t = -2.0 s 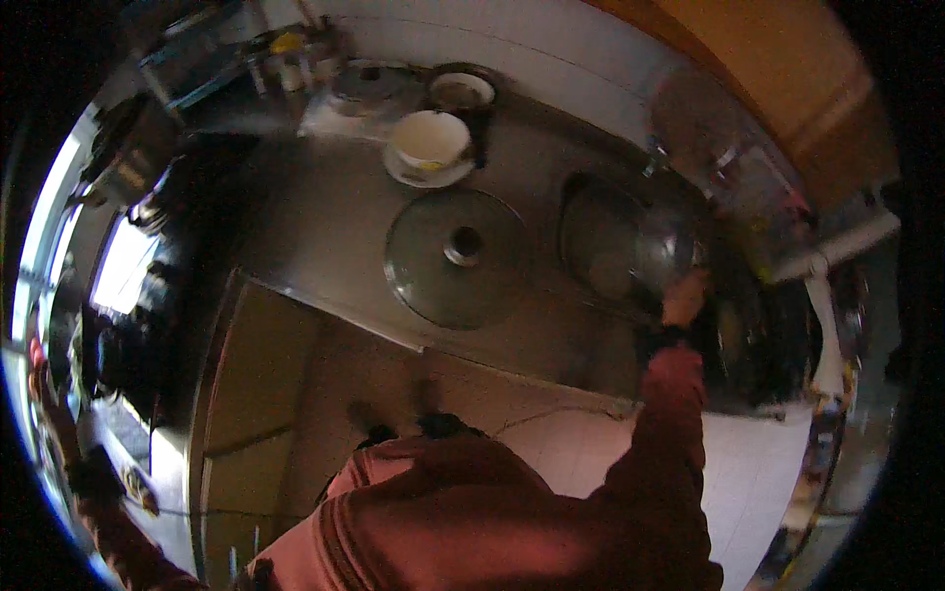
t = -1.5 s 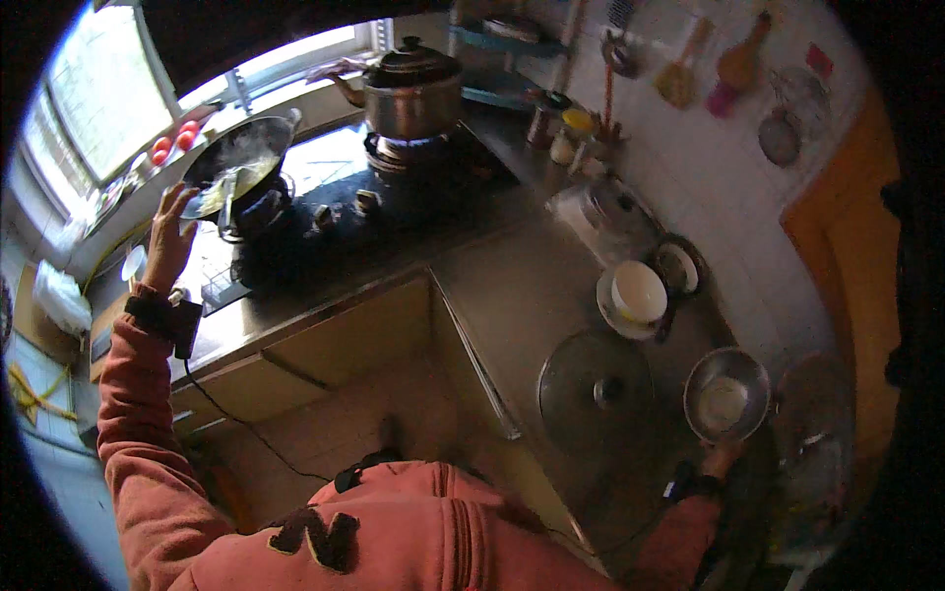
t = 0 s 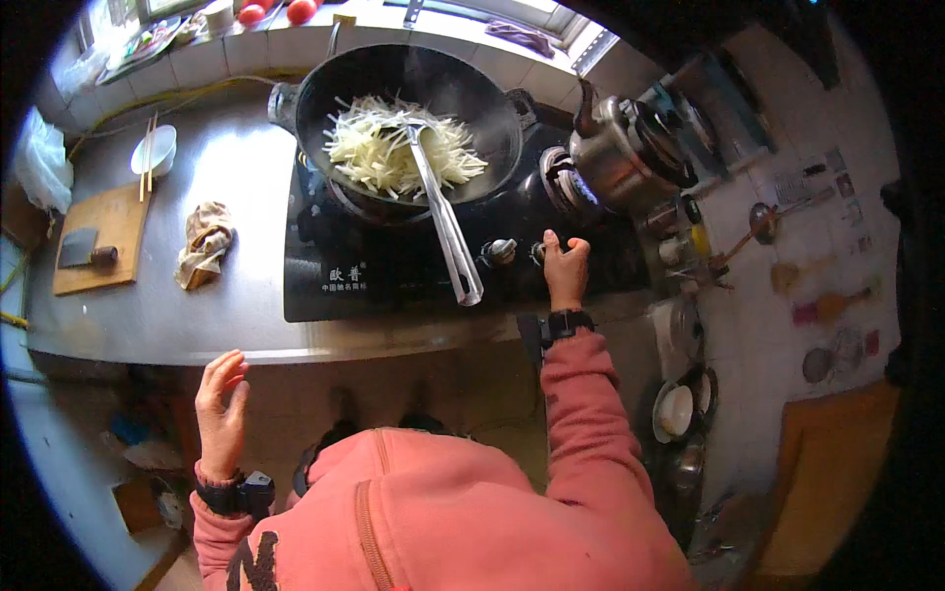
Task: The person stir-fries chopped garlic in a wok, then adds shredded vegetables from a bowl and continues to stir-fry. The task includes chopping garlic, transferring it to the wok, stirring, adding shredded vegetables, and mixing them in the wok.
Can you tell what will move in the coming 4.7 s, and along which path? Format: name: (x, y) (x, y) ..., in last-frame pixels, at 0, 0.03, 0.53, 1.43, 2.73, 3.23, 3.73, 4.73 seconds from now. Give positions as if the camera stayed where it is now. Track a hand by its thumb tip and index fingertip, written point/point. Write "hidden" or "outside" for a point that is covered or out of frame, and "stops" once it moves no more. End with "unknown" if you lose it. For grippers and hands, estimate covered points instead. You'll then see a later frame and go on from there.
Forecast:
metal spatula: (439, 207) (439, 207) (439, 207) (439, 207) (439, 207) (471, 148) (529, 103) (491, 179)
pile of shredded vegetables: (396, 149) (396, 149) (396, 149) (396, 149) (396, 149) (372, 151) (407, 136) (371, 144)
left hand: (246, 382)/(245, 355) (243, 387)/(241, 360) (239, 396)/(236, 371) (236, 397)/(232, 374) (232, 399)/(227, 375) (218, 382)/(215, 359) (210, 392)/(206, 369) (226, 377)/(226, 357)
right hand: (548, 234)/(570, 246) (545, 230)/(567, 244) (553, 237)/(571, 242) (557, 241)/(571, 238) (518, 243)/(530, 186) (519, 185)/(511, 150) (578, 101)/(574, 100) (546, 217)/(532, 184)

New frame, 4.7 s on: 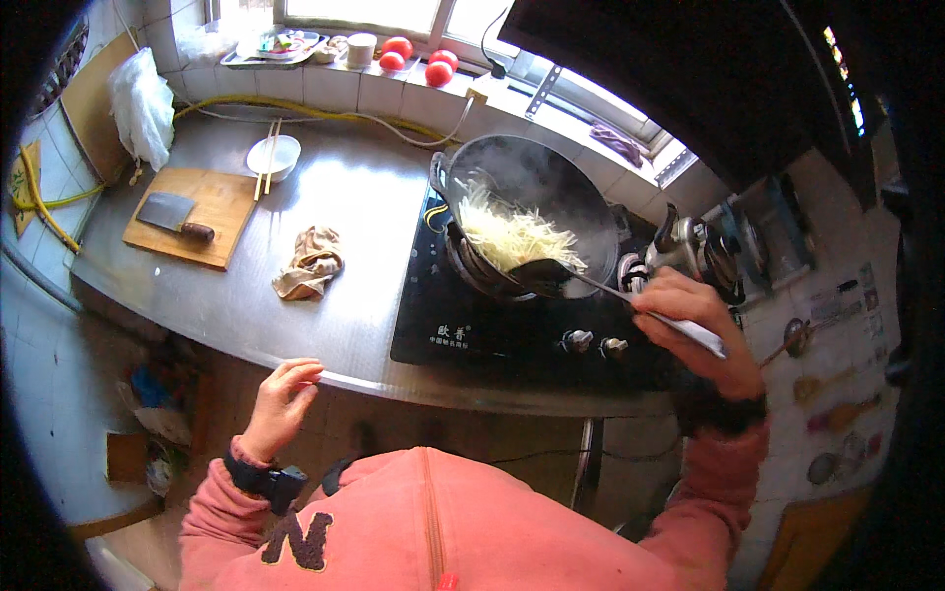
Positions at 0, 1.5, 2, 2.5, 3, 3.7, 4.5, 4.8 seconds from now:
metal spatula: (616, 294) (647, 211) (569, 209) (607, 276) (615, 205) (586, 239) (596, 244) (621, 285)
pile of shredded vegetables: (512, 233) (529, 219) (523, 237) (520, 235) (513, 209) (517, 251) (525, 245) (521, 238)
left hand: (314, 389)/(321, 372) (296, 389)/(300, 368) (298, 401)/(300, 380) (313, 390)/(319, 371) (305, 403)/(307, 385) (308, 394)/(312, 375) stops
right hand: (646, 327)/(647, 305) (691, 220)/(686, 218) (622, 238)/(618, 224) (638, 319)/(642, 297) (649, 196)/(649, 195) (620, 247)/(616, 241) (638, 276)/(637, 262) (665, 323)/(665, 308)

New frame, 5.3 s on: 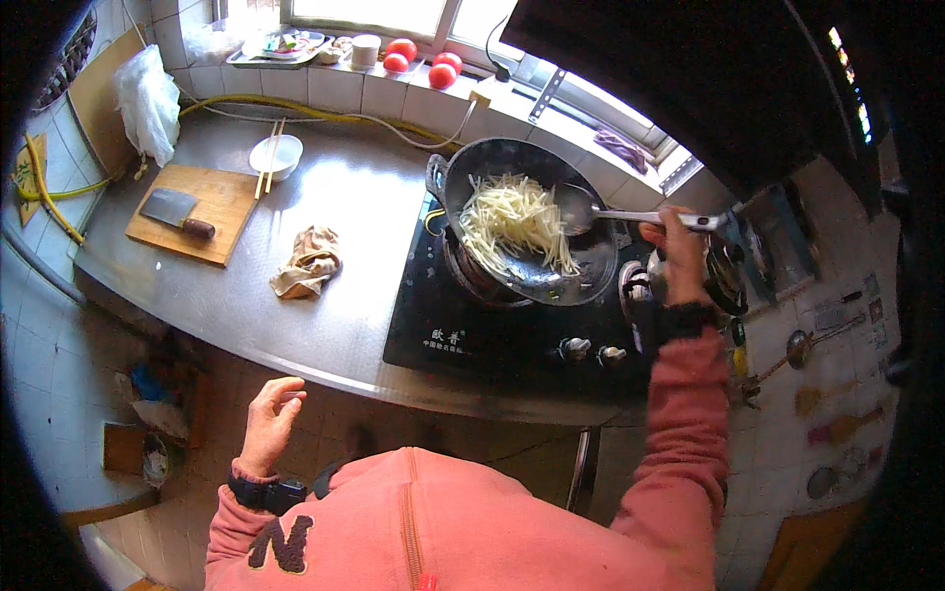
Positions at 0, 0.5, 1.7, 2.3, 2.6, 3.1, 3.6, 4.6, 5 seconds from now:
metal spatula: (632, 216) (608, 243) (636, 287) (649, 219) (590, 209) (582, 274) (624, 253) (628, 283) (603, 258)
pile of shredded vegetables: (514, 220) (499, 253) (520, 243) (514, 218) (505, 225) (504, 259) (514, 242) (523, 264) (502, 218)
right hand: (662, 206)/(662, 205) (654, 261)/(649, 255) (677, 342)/(683, 323) (680, 215)/(679, 213) (634, 207)/(632, 203) (610, 311)/(616, 296) (663, 248)/(663, 247) (674, 341)/(678, 323) (629, 286)/(634, 277)

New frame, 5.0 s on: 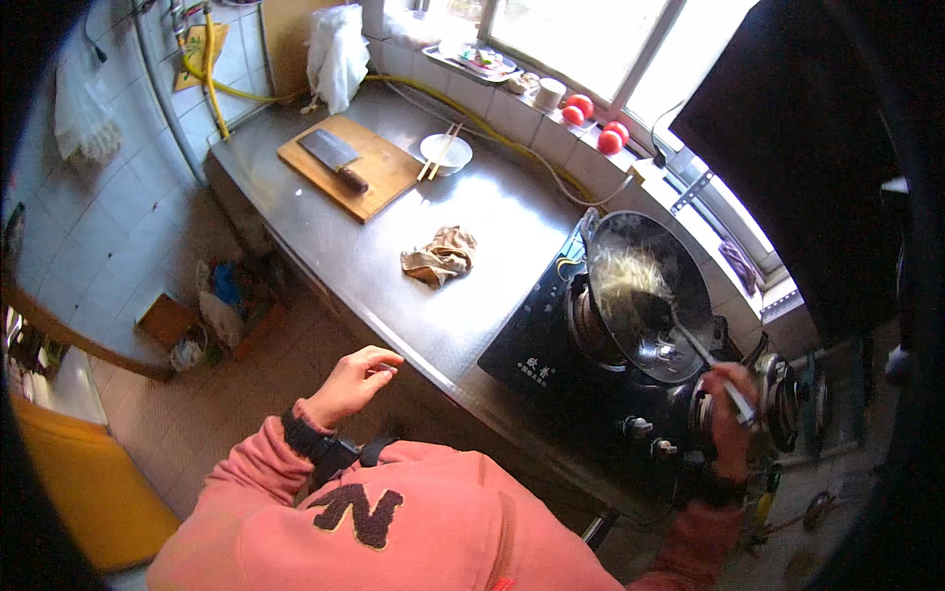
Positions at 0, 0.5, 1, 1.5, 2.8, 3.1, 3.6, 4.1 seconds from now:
metal spatula: (697, 347) (701, 299) (690, 326) (689, 277) (682, 344) (668, 369) (673, 388) (672, 392)
pile of shredded vegetables: (626, 284) (618, 283) (620, 310) (626, 296) (639, 288) stops
left hand: (388, 376)/(399, 363) (361, 382)/(371, 369) (374, 383)/(384, 371) (346, 411)/(355, 398) (334, 364)/(342, 354) (315, 347)/(324, 336) (293, 218)/(297, 209) (304, 203)/(306, 203)
right hand: (709, 378)/(716, 373) (735, 307)/(735, 304) (717, 347)/(716, 339) (713, 296)/(710, 290) (687, 384)/(691, 387) (665, 410)/(675, 387) (663, 460)/(699, 448) (657, 510)/(694, 501)

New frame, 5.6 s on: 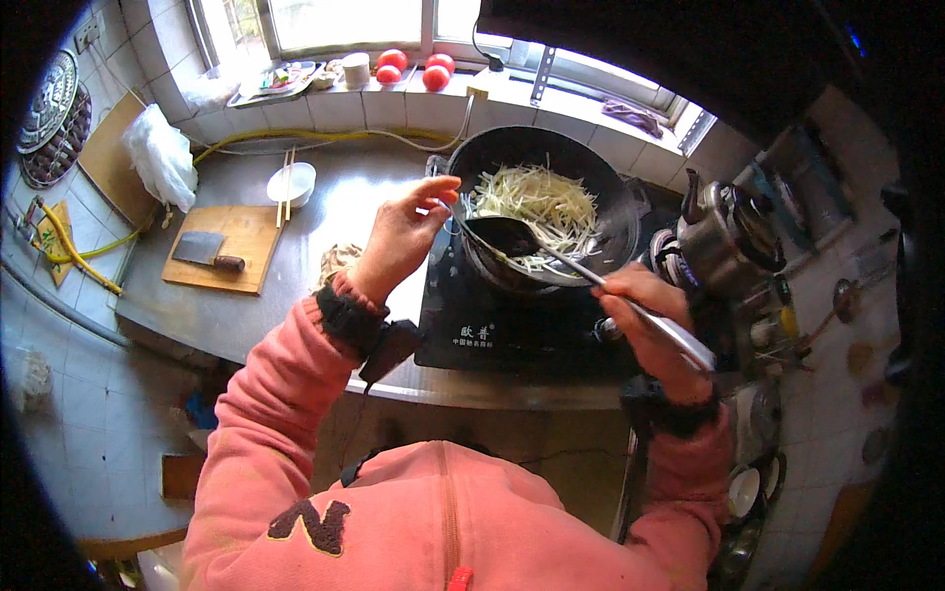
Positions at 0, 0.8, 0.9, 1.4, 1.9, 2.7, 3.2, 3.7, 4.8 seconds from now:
metal spatula: (585, 273) (618, 182) (623, 187) (677, 198) (585, 185) (675, 200) (614, 188) (643, 203) (638, 257)
pile of shredded vegetables: (537, 210) (527, 211) (518, 219) (542, 220) (534, 227) (537, 214) (511, 213) (535, 221) (535, 229)
left hand: (445, 211)/(457, 185) (280, 363)/(283, 345) (278, 363)/(282, 344) (286, 369)/(290, 351) (281, 382)/(285, 364) (282, 375)/(288, 359) (281, 379)/(286, 363) (289, 374)/(295, 357) (300, 369)/(308, 354)
right hand: (605, 299)/(605, 291) (636, 162)/(635, 163) (644, 174)/(645, 172) (693, 188)/(694, 190) (602, 193)/(598, 186) (685, 191)/(685, 191) (626, 175)/(623, 172) (654, 191)/(653, 191) (651, 284)/(646, 272)

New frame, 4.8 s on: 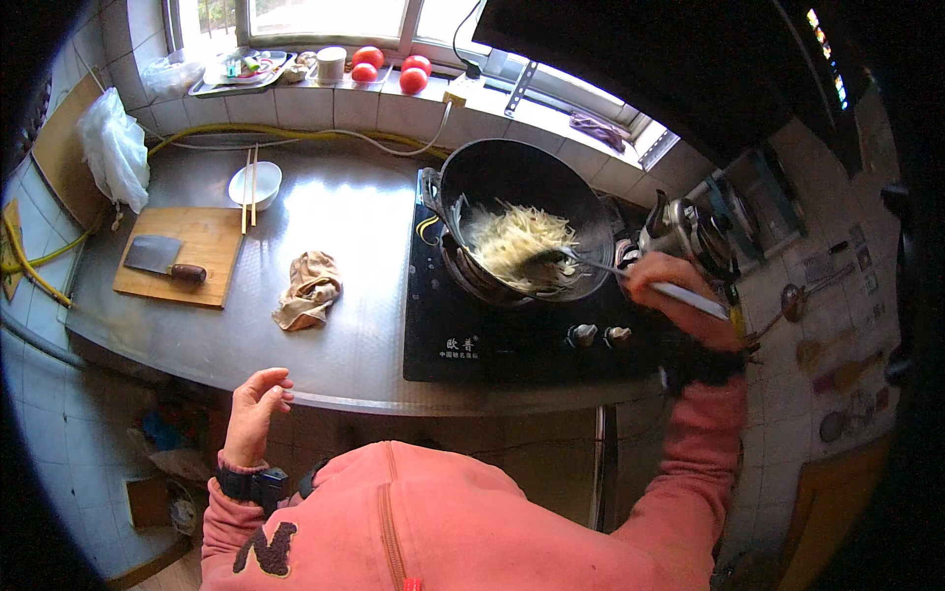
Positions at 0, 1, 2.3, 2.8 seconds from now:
metal spatula: (614, 270) (588, 245) (640, 203) (617, 185)
pile of shredded vegetables: (520, 244) (509, 256) (513, 210) (493, 235)
left hand: (280, 390)/(286, 373) (277, 392)/(283, 376) (272, 397)/(277, 382) (269, 408)/(274, 393)
right hand: (638, 300)/(634, 290) (615, 258)/(608, 251) (653, 193)/(653, 192) (632, 177)/(632, 172)

